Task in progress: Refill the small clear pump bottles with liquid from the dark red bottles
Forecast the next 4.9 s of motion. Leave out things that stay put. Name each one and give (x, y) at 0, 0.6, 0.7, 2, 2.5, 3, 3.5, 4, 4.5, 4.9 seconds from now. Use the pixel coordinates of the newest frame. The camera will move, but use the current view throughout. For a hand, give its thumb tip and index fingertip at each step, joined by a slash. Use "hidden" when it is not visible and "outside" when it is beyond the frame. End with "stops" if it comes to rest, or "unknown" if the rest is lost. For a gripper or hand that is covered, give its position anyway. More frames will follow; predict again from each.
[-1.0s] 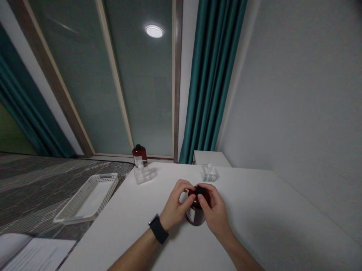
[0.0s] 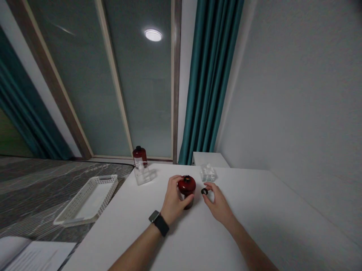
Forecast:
dark red bottle: (187, 190) (182, 186) (182, 187) (180, 184) (180, 184) (177, 182) (175, 182) (177, 181) stops
small black bottle cap: (205, 191) (209, 192) (215, 191) hidden (218, 190) stops
small clear square bottle: (208, 175) (208, 175) (208, 175) (208, 175) (205, 175) (198, 189) (192, 207) stops
white pump head with tube: (208, 167) (208, 167) (208, 167) (208, 167) (207, 167) (199, 181) (193, 197) stops
left hand: (189, 194)/(184, 180) (183, 189)/(180, 176) (183, 189)/(180, 176) (181, 185)/(177, 174) (182, 185)/(177, 175) (178, 182)/(174, 172) (177, 182)/(173, 171) (176, 183)/(174, 171) (190, 203)/(197, 191) (192, 201)/(198, 193)
right hand: (205, 193)/(203, 185) (210, 195)/(207, 192) (216, 193)/(213, 190) (212, 178)/(214, 169) (203, 173)/(207, 163) (195, 189)/(198, 181) (191, 212)/(189, 190) (194, 216)/(192, 187) (196, 215)/(191, 190) (197, 217)/(192, 191)

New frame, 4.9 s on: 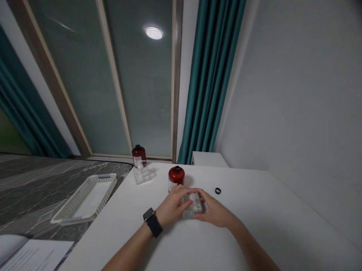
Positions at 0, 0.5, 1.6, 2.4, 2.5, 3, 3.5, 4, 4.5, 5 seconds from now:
left hand: (192, 201)/(197, 193) (192, 200)/(194, 195) (191, 218)/(190, 200) (186, 206)/(189, 188) (185, 208)/(189, 188) (188, 214)/(191, 192) (187, 216)/(190, 194) (186, 217)/(188, 195) (188, 217)/(187, 203) (188, 217)/(186, 204)
right hand: (196, 217)/(191, 191) (193, 220)/(190, 195) (197, 204)/(194, 186) (193, 206)/(193, 185) stops

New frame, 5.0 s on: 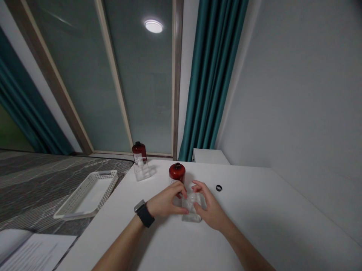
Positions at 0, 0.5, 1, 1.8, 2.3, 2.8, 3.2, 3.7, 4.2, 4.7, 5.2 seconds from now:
white pump head with tube: (193, 198) (193, 197) (193, 196) (197, 191) (203, 188) (205, 187) (209, 184) (207, 184) (209, 183) (207, 185) (227, 177)
right hand: (195, 204)/(192, 183) (193, 203)/(192, 183) (193, 203)/(192, 182) (195, 194)/(192, 185) (200, 189)/(197, 180) (202, 189)/(200, 179) (206, 185)/(207, 172) (206, 183)/(207, 172) (206, 183)/(207, 172) (205, 183)/(204, 175) (225, 179)/(226, 173)

